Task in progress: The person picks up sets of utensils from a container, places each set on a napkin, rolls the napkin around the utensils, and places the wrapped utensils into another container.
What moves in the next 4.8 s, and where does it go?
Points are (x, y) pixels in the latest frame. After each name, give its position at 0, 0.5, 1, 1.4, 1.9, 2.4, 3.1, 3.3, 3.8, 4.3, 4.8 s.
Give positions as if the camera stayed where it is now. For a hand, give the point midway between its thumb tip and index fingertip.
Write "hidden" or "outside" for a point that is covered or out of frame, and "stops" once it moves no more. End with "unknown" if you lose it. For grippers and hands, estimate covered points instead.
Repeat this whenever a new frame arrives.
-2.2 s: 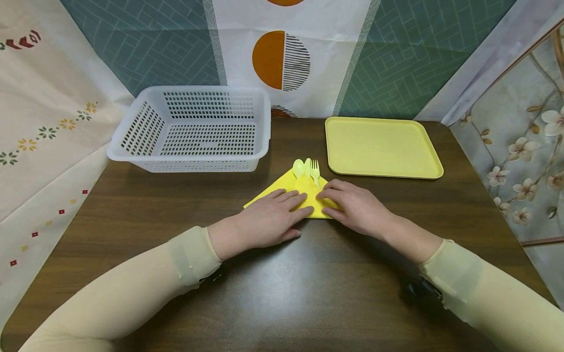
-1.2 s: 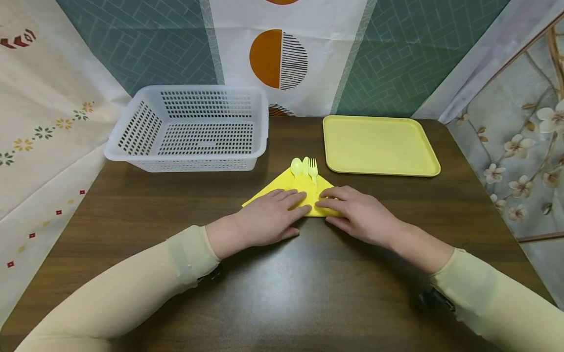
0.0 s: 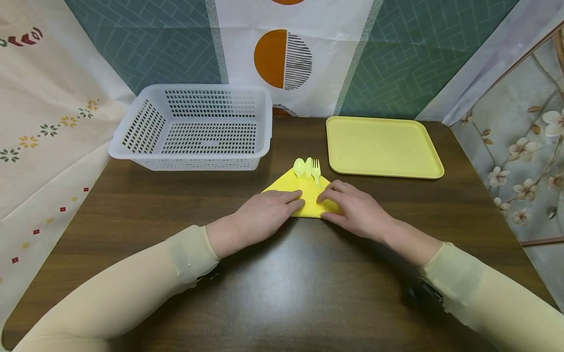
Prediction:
left hand: (291, 209) (288, 212) (287, 223) (280, 228) (271, 230) (265, 228) (267, 223) (277, 220) (298, 221) (305, 220) (309, 220)
right hand: (318, 212) (326, 212) (330, 215) (332, 216) (336, 217) (339, 217) (340, 217) (341, 212) (343, 205) (347, 209) (348, 211)

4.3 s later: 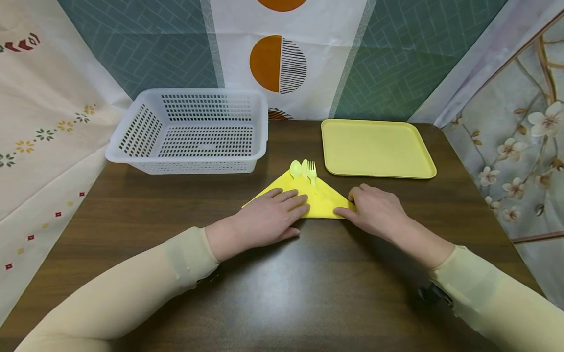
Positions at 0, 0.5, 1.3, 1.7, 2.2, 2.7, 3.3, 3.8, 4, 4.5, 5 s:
right hand: (343, 210) (343, 212) (342, 214) (342, 214) (336, 206) (326, 203) (317, 207) (316, 215) (316, 218) (318, 221) (321, 220)

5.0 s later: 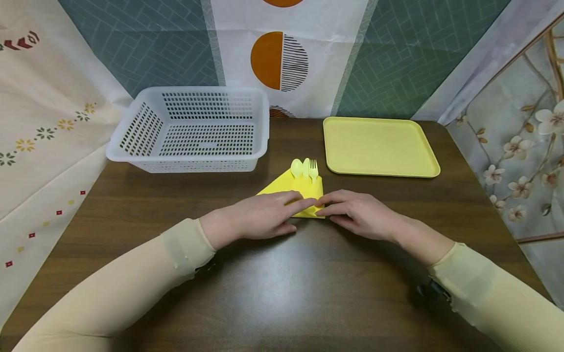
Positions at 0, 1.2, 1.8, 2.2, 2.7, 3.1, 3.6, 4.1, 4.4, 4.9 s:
left hand: (302, 217) (301, 220) (299, 211) (299, 213) (296, 222) (296, 223) (296, 224) (296, 223) (295, 223) (289, 215)
right hand: (322, 220) (315, 206) (316, 206) (314, 207) (313, 208) (318, 205) (313, 216) (315, 216) (313, 222) (312, 223)

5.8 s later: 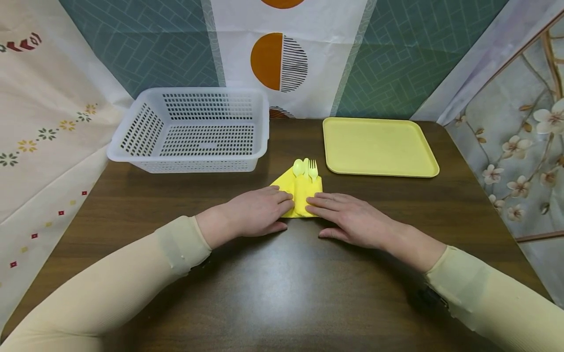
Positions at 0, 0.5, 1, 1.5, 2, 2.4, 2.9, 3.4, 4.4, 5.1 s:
left hand: (287, 217) (286, 217) (268, 211) (255, 201) (256, 208) (257, 209) (258, 205) (252, 209) (264, 201) (280, 191)

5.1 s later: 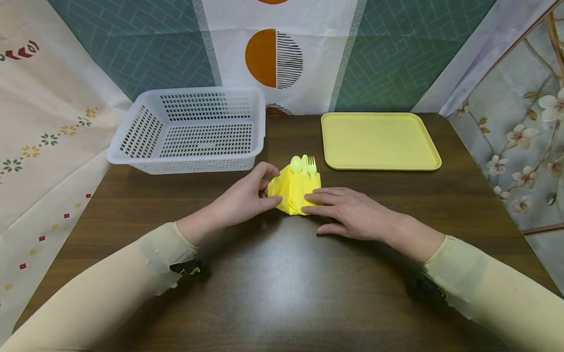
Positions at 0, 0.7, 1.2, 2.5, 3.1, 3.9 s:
yellow paper napkin: (296, 192) (305, 191) (308, 191) stops
left hand: (277, 189) (298, 188) (300, 190) (310, 192) (314, 195) (316, 195)
right hand: (309, 224) (309, 220) (320, 222) (317, 214) stops

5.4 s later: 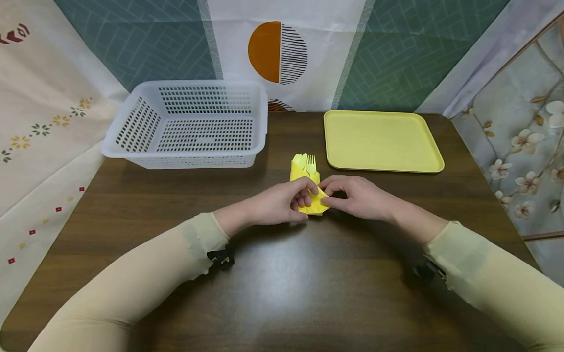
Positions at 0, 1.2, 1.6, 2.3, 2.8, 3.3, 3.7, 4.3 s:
left hand: (309, 207) (296, 220) (297, 219) (299, 217) (300, 217) (298, 219) (293, 220) (293, 202)

